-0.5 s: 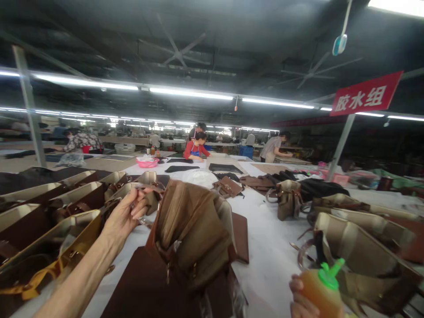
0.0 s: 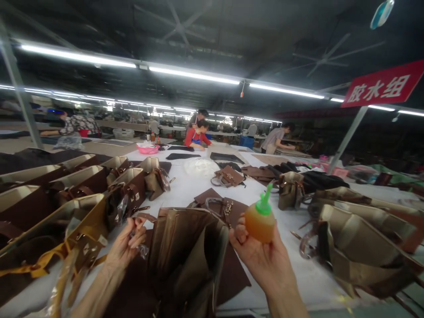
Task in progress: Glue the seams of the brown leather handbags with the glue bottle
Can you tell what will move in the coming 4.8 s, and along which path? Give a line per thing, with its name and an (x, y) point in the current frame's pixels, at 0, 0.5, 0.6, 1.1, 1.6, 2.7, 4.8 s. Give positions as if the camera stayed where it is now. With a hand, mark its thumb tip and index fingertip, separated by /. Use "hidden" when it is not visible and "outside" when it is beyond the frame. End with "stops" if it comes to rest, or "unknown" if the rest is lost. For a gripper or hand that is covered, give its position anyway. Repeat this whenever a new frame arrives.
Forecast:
glue bottle with green nozzle: (260, 221) (234, 214) (236, 214) (234, 215) (239, 219) (239, 223) (283, 259)
brown leather handbag with olive lining: (184, 263) (176, 262) (178, 262) (175, 259) (184, 266) (177, 275) (184, 284)
left hand: (134, 221)/(136, 226) (147, 238)/(141, 231) (148, 238)/(138, 232) (173, 266)/(193, 265) outside outside/(212, 312) (199, 225)/(198, 229)
right hand: (272, 219)/(253, 215) (246, 209)/(230, 209) (246, 208)/(232, 207) (245, 209)/(230, 209) (248, 213)/(235, 212) (250, 214)/(233, 212) (299, 252)/(275, 244)

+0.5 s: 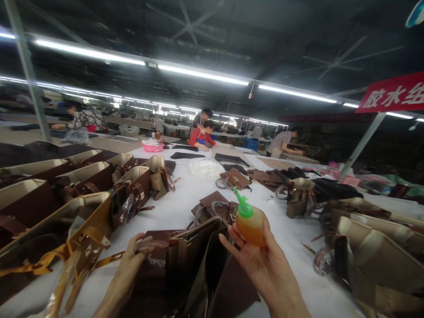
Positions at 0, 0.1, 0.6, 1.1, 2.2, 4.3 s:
glue bottle with green nozzle: (250, 224) (253, 225) (251, 225) (257, 231) (259, 237) (308, 282)
brown leather handbag with olive lining: (182, 269) (184, 270) (188, 273) (194, 278) (190, 292) (195, 301)
left hand: (153, 242)/(146, 234) (153, 242)/(144, 234) (186, 282)/(208, 283) outside outside (211, 234)/(209, 238)
right hand: (264, 220)/(246, 218) (265, 219)/(248, 217) (264, 220)/(246, 219) (268, 226)/(251, 222) (273, 228)/(252, 223) (330, 276)/(297, 262)

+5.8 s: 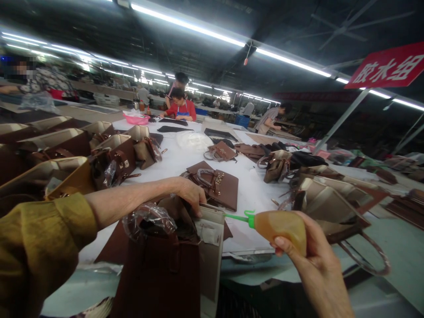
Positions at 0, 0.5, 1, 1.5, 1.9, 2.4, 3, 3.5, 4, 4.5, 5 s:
glue bottle with green nozzle: (277, 229) (274, 244) (274, 236) (277, 235) (278, 238) (272, 243) (271, 239) (269, 254) (266, 276) (263, 292) (264, 300)
brown leather handbag with olive lining: (172, 261) (173, 261) (174, 262) (174, 263) (174, 263) (175, 265) (176, 263) (177, 264) stops
right hand: (278, 237)/(290, 214) (275, 255)/(288, 230) (275, 245)/(288, 224) (278, 247)/(290, 224) (279, 246)/(288, 225) (274, 248)/(279, 227) (272, 243)/(277, 224) (270, 260)/(275, 239) (267, 283)/(271, 256) (262, 301)/(266, 271) (269, 300)/(264, 279)

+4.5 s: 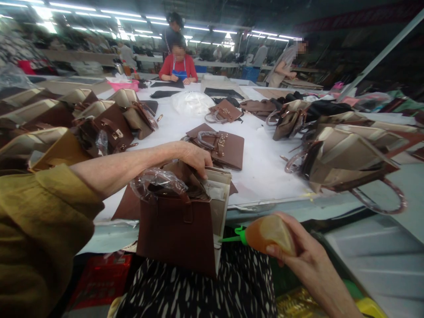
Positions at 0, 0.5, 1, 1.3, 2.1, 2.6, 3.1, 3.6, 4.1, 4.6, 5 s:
glue bottle with green nozzle: (268, 236) (268, 242) (273, 212) (256, 203) (241, 198) (243, 206) (242, 210) (245, 215) (244, 219) (245, 229) (244, 238)
brown leather handbag with olive lining: (184, 219) (182, 220) (174, 187) (171, 206) (167, 220) (169, 225) (166, 231) (165, 237) (164, 239) (166, 239) (168, 240)
left hand: (204, 179)/(204, 181) (202, 180)/(204, 182) (185, 147)/(190, 145) (184, 182)/(189, 174) (178, 192)/(186, 187) (177, 196)/(182, 192) (173, 204)/(181, 198) (169, 211)/(181, 202) (171, 210)/(182, 203) (171, 211)/(181, 203) (169, 214)/(179, 204)
right hand: (267, 243)/(271, 219) (274, 243)/(269, 226) (278, 213)/(271, 209) (261, 204)/(260, 196) (242, 199)/(248, 190) (244, 207)/(248, 196) (243, 210)/(247, 200) (245, 214)/(246, 207) (246, 218)/(246, 212) (245, 227)/(245, 218) (244, 237)/(242, 226)

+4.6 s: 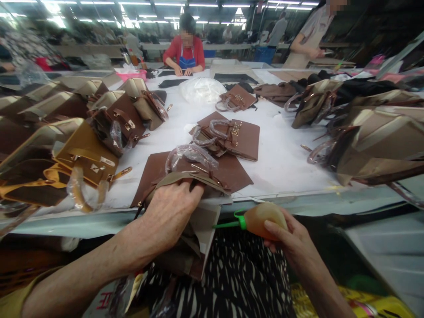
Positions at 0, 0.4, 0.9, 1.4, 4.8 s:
glue bottle with green nozzle: (264, 221) (263, 230) (265, 245) (269, 260) hidden
left hand: (187, 201)/(197, 193) (185, 204)/(194, 194) (185, 204)/(194, 194) (184, 200)/(192, 195) (163, 201)/(171, 189)
right hand: (265, 220)/(263, 210) (264, 230)/(261, 218) (266, 245)/(261, 228) (270, 259)/(270, 234) unknown

